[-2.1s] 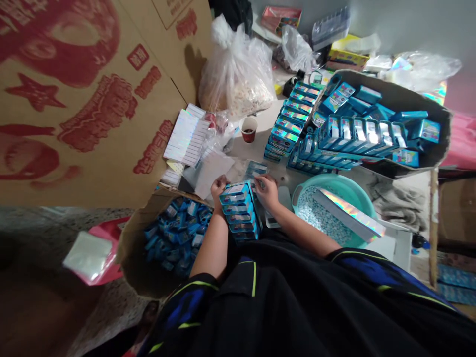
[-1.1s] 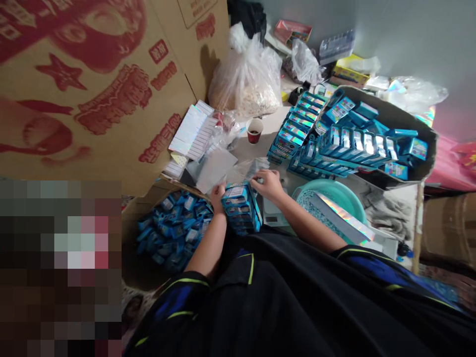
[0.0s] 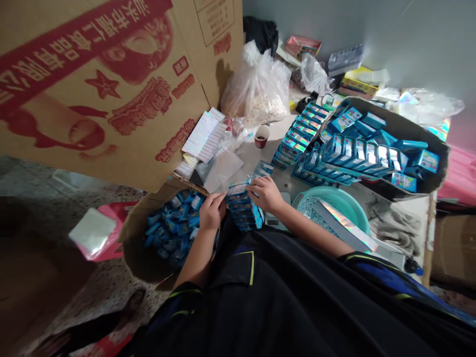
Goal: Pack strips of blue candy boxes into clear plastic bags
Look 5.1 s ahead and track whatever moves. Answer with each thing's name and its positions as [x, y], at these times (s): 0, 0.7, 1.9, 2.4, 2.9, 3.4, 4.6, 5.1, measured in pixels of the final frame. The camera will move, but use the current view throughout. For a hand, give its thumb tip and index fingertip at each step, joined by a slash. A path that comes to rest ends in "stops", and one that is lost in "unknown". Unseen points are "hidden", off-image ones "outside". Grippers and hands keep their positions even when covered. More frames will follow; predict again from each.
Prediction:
strip of blue candy boxes: [245, 206] [245, 206] [243, 201] [245, 202] [246, 203] [247, 202] [246, 205] [261, 204]
clear plastic bag: [238, 174] [241, 172] [246, 172] [248, 171] [251, 169] [253, 166] [245, 149] [245, 149]
left hand: [224, 201]/[227, 195] [227, 209]/[231, 207] [231, 206]/[234, 203] [239, 207]/[238, 210] [239, 211]/[244, 209] [234, 208]/[228, 202] [252, 204]/[257, 205] unknown
right hand: [248, 190]/[243, 192] [254, 207]/[248, 208] [253, 203]/[250, 205] [255, 205]/[252, 208] [257, 208]/[255, 211] [262, 203]/[261, 202] [256, 207]/[254, 193] [268, 210]/[264, 199]

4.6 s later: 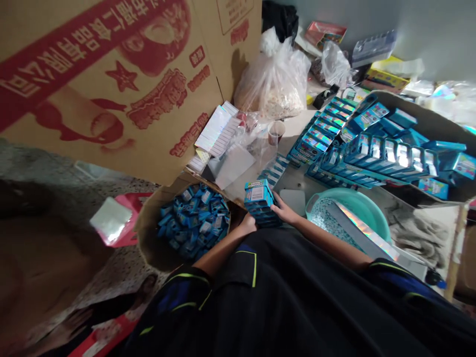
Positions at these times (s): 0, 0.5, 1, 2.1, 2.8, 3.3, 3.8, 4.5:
strip of blue candy boxes: [260, 202] [281, 202] [302, 196] [302, 207] stops
clear plastic bag: [259, 147] [259, 147] [259, 147] [240, 168] [196, 217] [158, 240] [126, 225] [69, 225]
right hand: [270, 205]/[267, 190] [284, 209]/[278, 197] [300, 202]/[298, 203] [241, 196]/[241, 179] [218, 253]/[201, 246] unknown

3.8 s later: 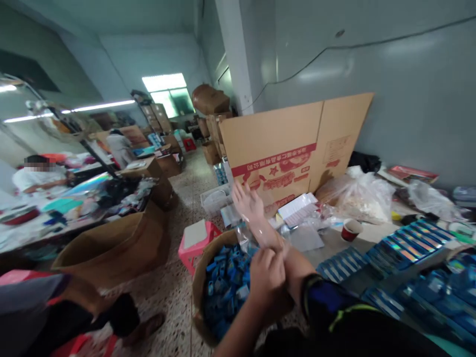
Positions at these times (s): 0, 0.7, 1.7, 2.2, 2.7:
clear plastic bag: [257, 223] [244, 210] [255, 174] [261, 154] [294, 259]
left hand: [280, 260]/[288, 259] [222, 216]/[222, 218] [201, 305]/[195, 306] [204, 293]/[192, 295] [292, 241]/[293, 243]
right hand: [249, 180]/[229, 189] [212, 188]/[205, 185] unknown

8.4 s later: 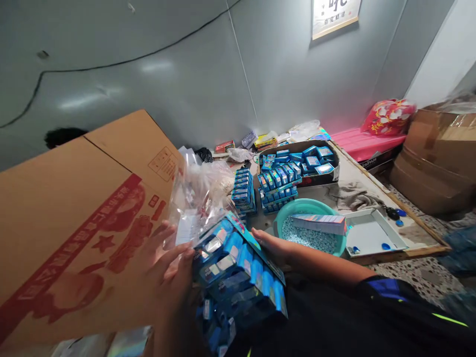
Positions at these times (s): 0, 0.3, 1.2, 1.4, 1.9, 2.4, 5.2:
strip of blue candy boxes: [239, 276] [249, 270] [249, 276] [251, 273] [254, 276] [255, 275] [256, 266]
clear plastic bag: [199, 198] [215, 198] [212, 200] [215, 201] [223, 202] [224, 210] [244, 229]
left hand: [190, 246]/[192, 246] [208, 233]/[203, 227] [206, 232]/[203, 237] [200, 238]/[202, 235] [216, 250]/[219, 252] [219, 255]/[223, 253] [249, 299]/[238, 265]
right hand: [247, 227]/[231, 253] [245, 215]/[232, 230] [247, 222]/[234, 234] [247, 219]/[235, 233] [248, 221]/[238, 233] [251, 216]/[244, 206] [283, 268]/[279, 270]

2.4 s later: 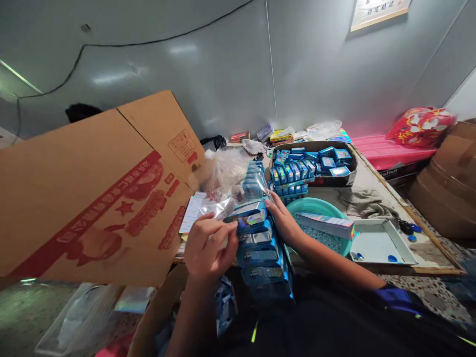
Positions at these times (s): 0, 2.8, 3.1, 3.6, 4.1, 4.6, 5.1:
strip of blue candy boxes: [262, 253] [260, 249] [266, 249] [281, 246] [294, 250] [298, 258] [295, 266]
clear plastic bag: [239, 190] [253, 214] [265, 216] [271, 212] [279, 220] [282, 227] [280, 235]
left hand: [231, 229]/[236, 227] [251, 275]/[242, 246] [255, 259]/[250, 249] [247, 238]/[250, 230] [280, 243]/[254, 218] [287, 277]/[267, 233] [289, 286]/[271, 244]
right hand: [264, 201]/[257, 191] [286, 255]/[282, 256] [290, 246]/[287, 239] [308, 231]/[282, 226] [279, 186]/[266, 207] [272, 198]/[261, 196] [266, 189]/[261, 196]

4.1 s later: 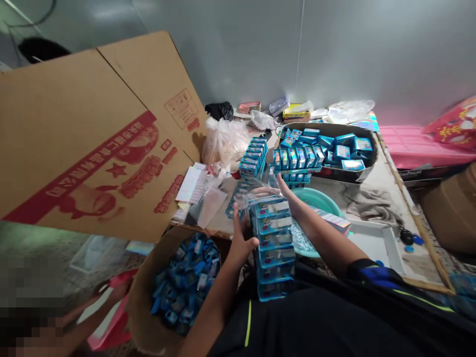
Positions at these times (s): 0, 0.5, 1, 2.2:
strip of blue candy boxes: [273, 248] [274, 259] [269, 265] [276, 238]
clear plastic bag: [264, 213] [265, 223] [261, 231] [279, 213]
left hand: [257, 243]/[240, 204] [254, 282]/[250, 223] [256, 287]/[252, 236] unknown
right hand: [273, 175]/[255, 196] [260, 189]/[250, 184] [253, 179]/[249, 184] [282, 249]/[289, 215]

